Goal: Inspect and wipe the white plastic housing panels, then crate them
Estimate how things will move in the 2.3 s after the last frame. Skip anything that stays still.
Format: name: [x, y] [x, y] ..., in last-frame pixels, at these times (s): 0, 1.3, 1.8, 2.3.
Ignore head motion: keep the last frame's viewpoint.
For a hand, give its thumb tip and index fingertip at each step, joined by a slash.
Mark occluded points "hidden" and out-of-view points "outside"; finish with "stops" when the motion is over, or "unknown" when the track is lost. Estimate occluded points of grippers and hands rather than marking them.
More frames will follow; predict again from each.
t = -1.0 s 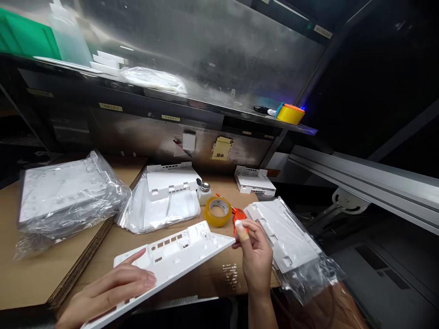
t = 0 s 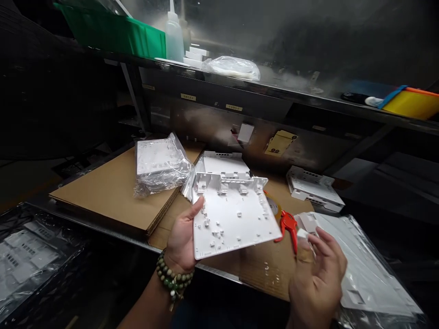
white plastic housing panel: [232, 218] [195, 222] hidden hidden
small white wiping sponge: [304, 238] [270, 239] [287, 225] [288, 218]
left hand: [207, 197]/[226, 192] [159, 200]/[182, 207] unknown
right hand: [296, 244]/[300, 235] [281, 249]/[275, 239] [292, 233]/[289, 223] [294, 226]/[289, 218]

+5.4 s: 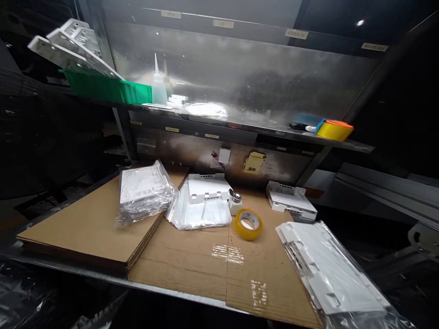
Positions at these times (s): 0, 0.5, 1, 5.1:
white plastic housing panel: hidden hidden [223, 283] [137, 189]

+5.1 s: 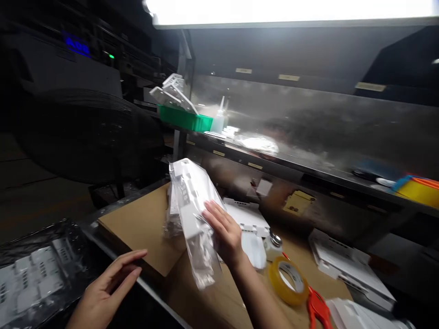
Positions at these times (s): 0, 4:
white plastic housing panel: [195, 210] [16, 259]
stack of bagged white panels: [173, 208] [21, 246]
clear plastic bag: [198, 227] [16, 271]
right hand: [204, 228]/[197, 217] [23, 256]/[65, 218]

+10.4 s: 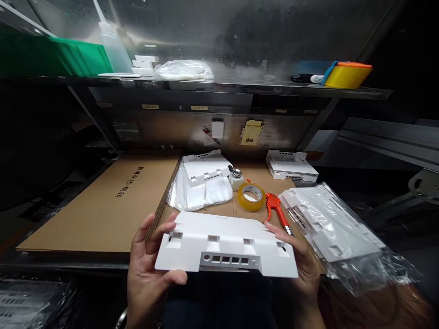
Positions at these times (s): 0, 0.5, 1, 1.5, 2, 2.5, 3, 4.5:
small white wiping sponge: hidden hidden hidden hidden hidden hidden [246, 188] [215, 211]
white plastic housing panel: [226, 247] [213, 238] [206, 245] [204, 245] [210, 253] [199, 243] [193, 212] [199, 210]
left hand: [184, 269]/[152, 216] [161, 234]/[175, 231] [115, 260]/[148, 246] [165, 239]/[172, 232] [186, 265]/[187, 260] [187, 256]/[190, 243] [192, 230]/[196, 217] [196, 225]/[202, 213]
right hand: [276, 255]/[278, 238] [279, 257]/[284, 242] [280, 272]/[271, 248] [271, 264]/[263, 250] [271, 258]/[267, 248] [256, 216]/[248, 213] [244, 187]/[247, 186] [212, 200]/[210, 203]

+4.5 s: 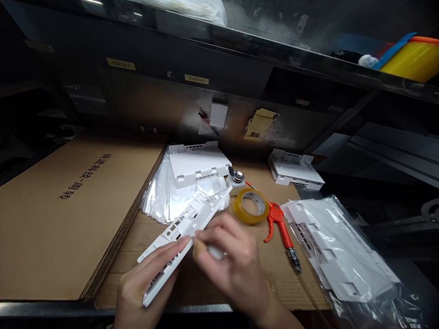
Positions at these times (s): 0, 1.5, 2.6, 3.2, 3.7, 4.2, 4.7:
small white wiping sponge: [211, 249] [259, 287] outside [262, 298] [287, 254] [207, 317] hidden
white plastic housing panel: [184, 236] [176, 278] [194, 280] [157, 283] [171, 308] outside [202, 303]
left hand: [179, 261]/[188, 244] outside/[110, 236] [123, 280]/[125, 227] [54, 295]/[100, 247] [76, 310]/[96, 260] outside/[168, 256] [127, 312]/[133, 242]
right hand: [207, 229]/[202, 234] [259, 288]/[248, 276] outside [278, 297]/[267, 288] [288, 262]/[278, 251] [233, 324]/[222, 312] [258, 198]/[258, 196]

